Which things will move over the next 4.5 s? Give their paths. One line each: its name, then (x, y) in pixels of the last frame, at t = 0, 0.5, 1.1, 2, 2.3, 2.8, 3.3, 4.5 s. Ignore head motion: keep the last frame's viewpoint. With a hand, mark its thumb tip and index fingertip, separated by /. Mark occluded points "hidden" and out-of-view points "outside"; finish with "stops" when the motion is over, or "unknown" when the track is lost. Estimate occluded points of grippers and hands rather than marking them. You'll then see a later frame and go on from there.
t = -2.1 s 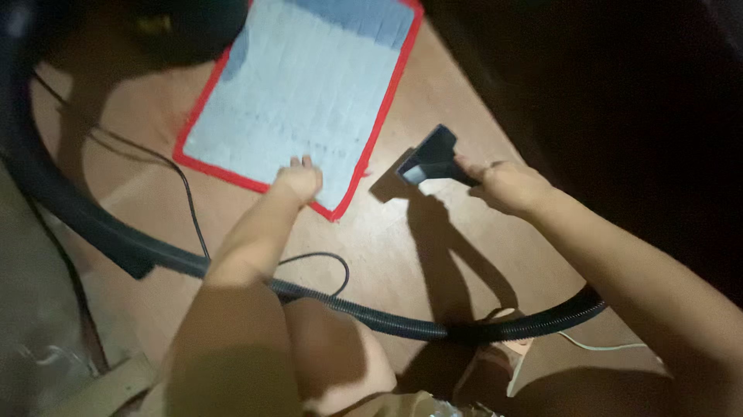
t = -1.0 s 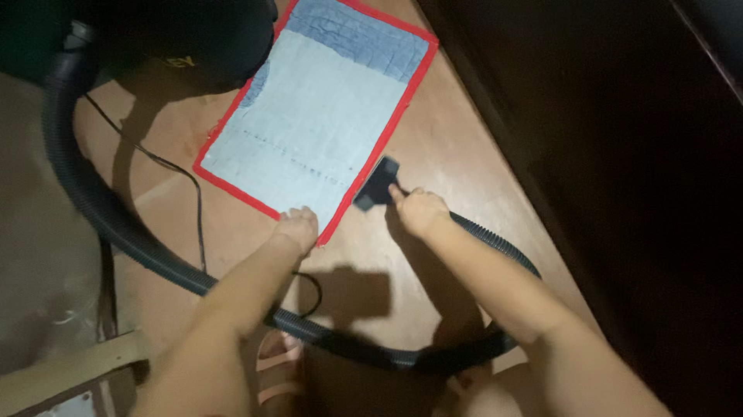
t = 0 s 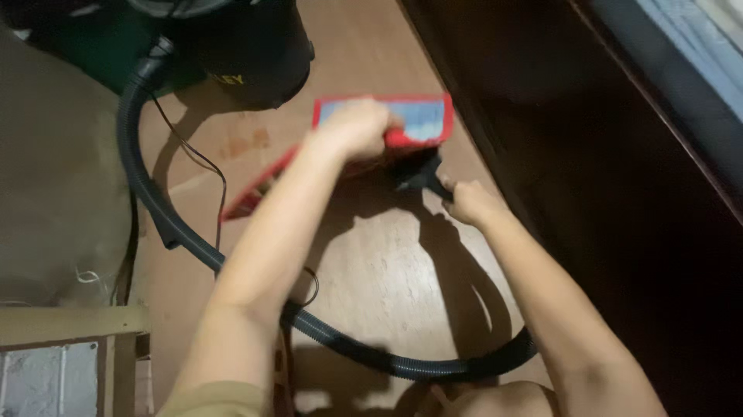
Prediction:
red-edged floral mat with blue backing: (354, 151) (381, 115) (384, 141) (368, 138) (387, 142) (388, 129) stops
wide black vacuum nozzle: (418, 170) (415, 161) (397, 160) (412, 166) (398, 182) (434, 175) (478, 223) (287, 210)
black ribbed vacuum hose: (319, 331) (326, 336) (345, 349) (333, 345) (335, 340) (339, 344) (299, 316) (268, 308)
left hand: (376, 137)/(396, 133) (399, 87)/(409, 46) (358, 191)/(348, 191) (322, 206)/(302, 181) (356, 227)/(341, 205) (371, 225)/(352, 211) (469, 276)/(474, 270) (193, 134)/(192, 125)
right hand: (444, 207)/(440, 181) (441, 199)/(436, 164) (417, 194)/(418, 164) (434, 207)/(429, 176) (426, 214)/(420, 183) (456, 214)/(453, 186) (499, 258)/(500, 231) (342, 229)/(328, 194)

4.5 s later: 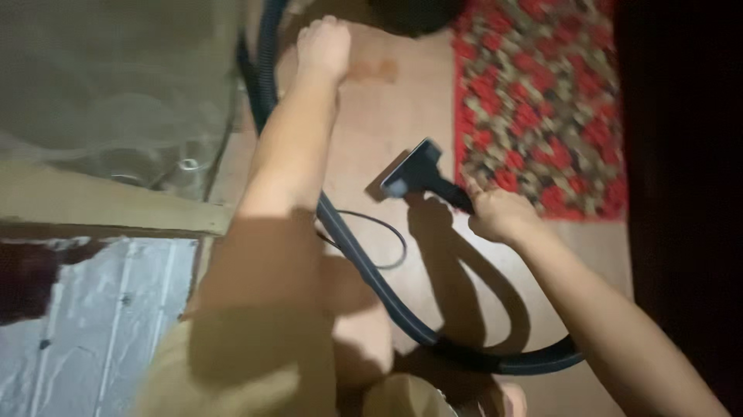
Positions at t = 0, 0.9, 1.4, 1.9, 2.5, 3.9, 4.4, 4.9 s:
wide black vacuum nozzle: (416, 173) (394, 184) (448, 240) (596, 286) (630, 395) outside outside outside
black ribbed vacuum hose: (366, 266) (342, 238) (369, 271) (404, 291) (499, 363) (412, 379) outside (392, 393)
black vacuum extension tube: (251, 81) (232, 69) (418, 138) (521, 222) (560, 307) (577, 399) (549, 416) (542, 412)
left hand: (334, 43)/(334, 31) (255, 139)/(229, 129) (356, 172)/(340, 149) (480, 214)/(490, 187) (527, 305)/(546, 285) (539, 393)/(560, 370) (511, 412)/(534, 387) (498, 402)/(524, 380)
right hand: (472, 217)/(467, 173) (428, 238)/(422, 207) (481, 292)/(468, 255) (591, 346)/(603, 312) outside outside outside outside

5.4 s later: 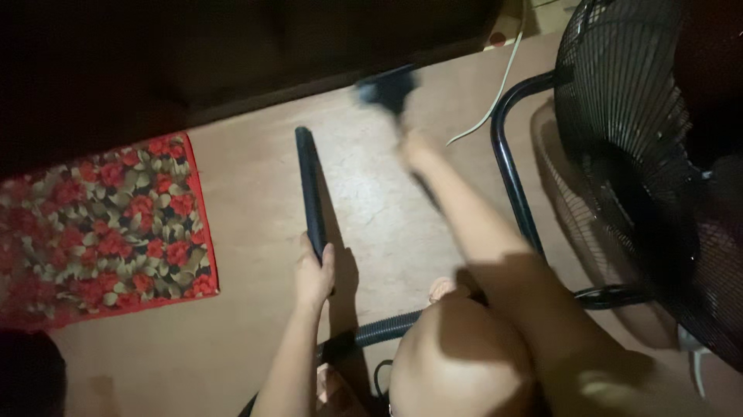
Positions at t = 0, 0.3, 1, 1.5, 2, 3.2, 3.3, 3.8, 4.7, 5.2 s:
wide black vacuum nozzle: (389, 90) (388, 99) (388, 91) (450, 75) (262, 165) (341, 197) (342, 195) (350, 183) (337, 182) (311, 201)
black ribbed vacuum hose: (377, 331) (384, 332) (388, 329) (394, 319) (389, 351) (401, 299) (403, 302) (408, 300) (410, 306) (376, 312)
black vacuum extension tube: (311, 203) (338, 197) (330, 196) (332, 194) (293, 178) (300, 173) (300, 171) (305, 168) (294, 166) (271, 175)
left hand: (329, 247)/(307, 231) (346, 233)/(337, 226) (344, 229)/(334, 225) (346, 227)/(327, 216) (301, 171)/(312, 163) (358, 214)/(349, 218) (360, 212)/(351, 216) (369, 197)/(362, 202) (351, 200)/(338, 208) (321, 221)/(308, 216)
right hand: (401, 150)/(412, 128) (412, 149)/(424, 121) (404, 132)/(406, 126) (452, 123)/(464, 106) (359, 196)/(357, 182) (436, 125)/(448, 102) (418, 129)/(428, 105) (411, 126)/(406, 92) (407, 126)/(411, 90) (305, 157)/(289, 131)

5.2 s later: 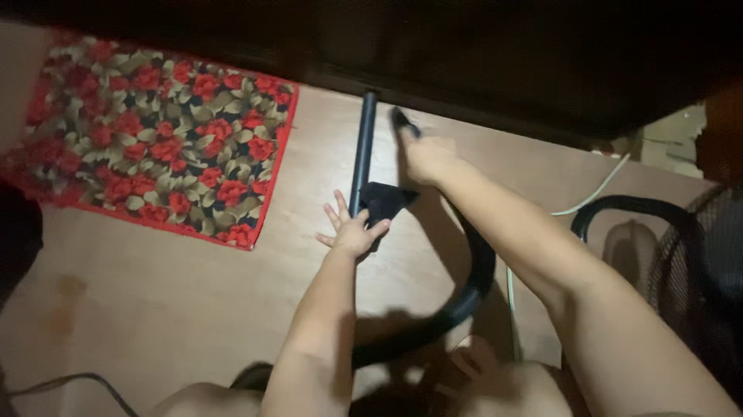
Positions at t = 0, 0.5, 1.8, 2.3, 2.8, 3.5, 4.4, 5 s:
wide black vacuum nozzle: (385, 202) (383, 198) (367, 121) (339, 119) (385, 132) (355, 114) (246, 86) (266, 80)
black ribbed vacuum hose: (412, 336) (415, 328) (448, 332) (400, 354) (403, 350) (413, 358) (354, 382) (352, 370)
black vacuum extension tube: (362, 160) (360, 156) (325, 130) (304, 123) (346, 131) (324, 133) (327, 120) (202, 95)
left hand: (390, 225)/(372, 213) (385, 224)/(367, 211) (387, 126)/(376, 140) (365, 133)/(350, 145) (407, 147)/(385, 156) (369, 123)/(386, 134) (251, 77)/(285, 77) (282, 71)/(307, 85)
right hand: (415, 162)/(409, 131) (417, 149)/(403, 113) (603, 180)/(613, 156) (424, 170)/(429, 168) (517, 180)/(517, 147) (496, 185)/(509, 141) (424, 188)/(421, 131) (398, 194)/(392, 142)

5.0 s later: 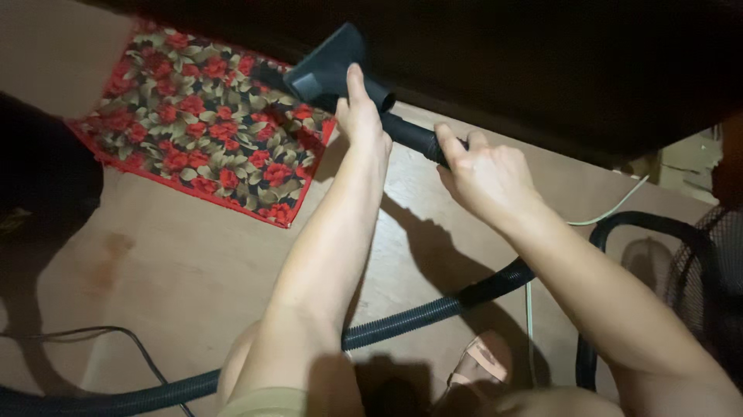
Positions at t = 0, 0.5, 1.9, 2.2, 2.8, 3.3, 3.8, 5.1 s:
wide black vacuum nozzle: (333, 72) (291, 32) hidden hidden hidden hidden hidden hidden
black vacuum extension tube: (279, 79) (236, 11) hidden hidden hidden hidden hidden hidden
left hand: (350, 64)/(365, 81) (312, 42)/(331, 55) unknown
right hand: (444, 172)/(444, 126) (421, 158)/(424, 125) unknown

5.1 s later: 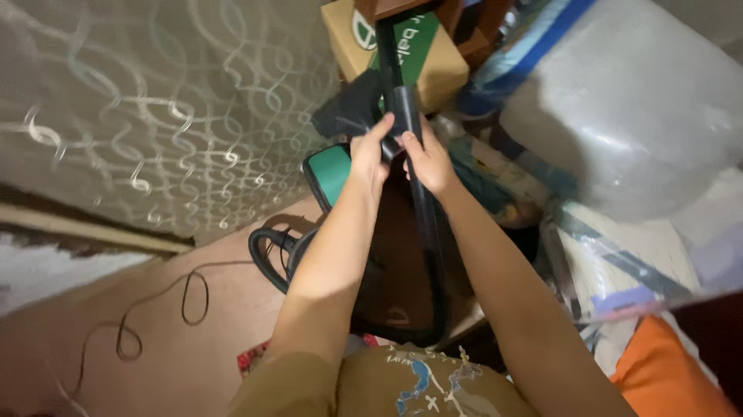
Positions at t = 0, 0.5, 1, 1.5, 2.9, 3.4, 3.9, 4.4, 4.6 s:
wide black vacuum nozzle: (353, 109) (274, 203) (74, 353) outside outside outside outside outside outside
black ribbed vacuum hose: (432, 313) (428, 305) (337, 332) (245, 409) outside outside outside outside outside
black vacuum extension tube: (388, 58) (260, 138) (0, 343) outside outside outside outside outside outside
left hand: (389, 119)/(387, 117) (319, 208)/(305, 190) (138, 309)/(116, 308) outside outside outside outside outside outside
right hand: (406, 134)/(410, 114) (329, 187)/(325, 170) (212, 322)/(212, 290) outside/(84, 413) outside outside outside outside outside

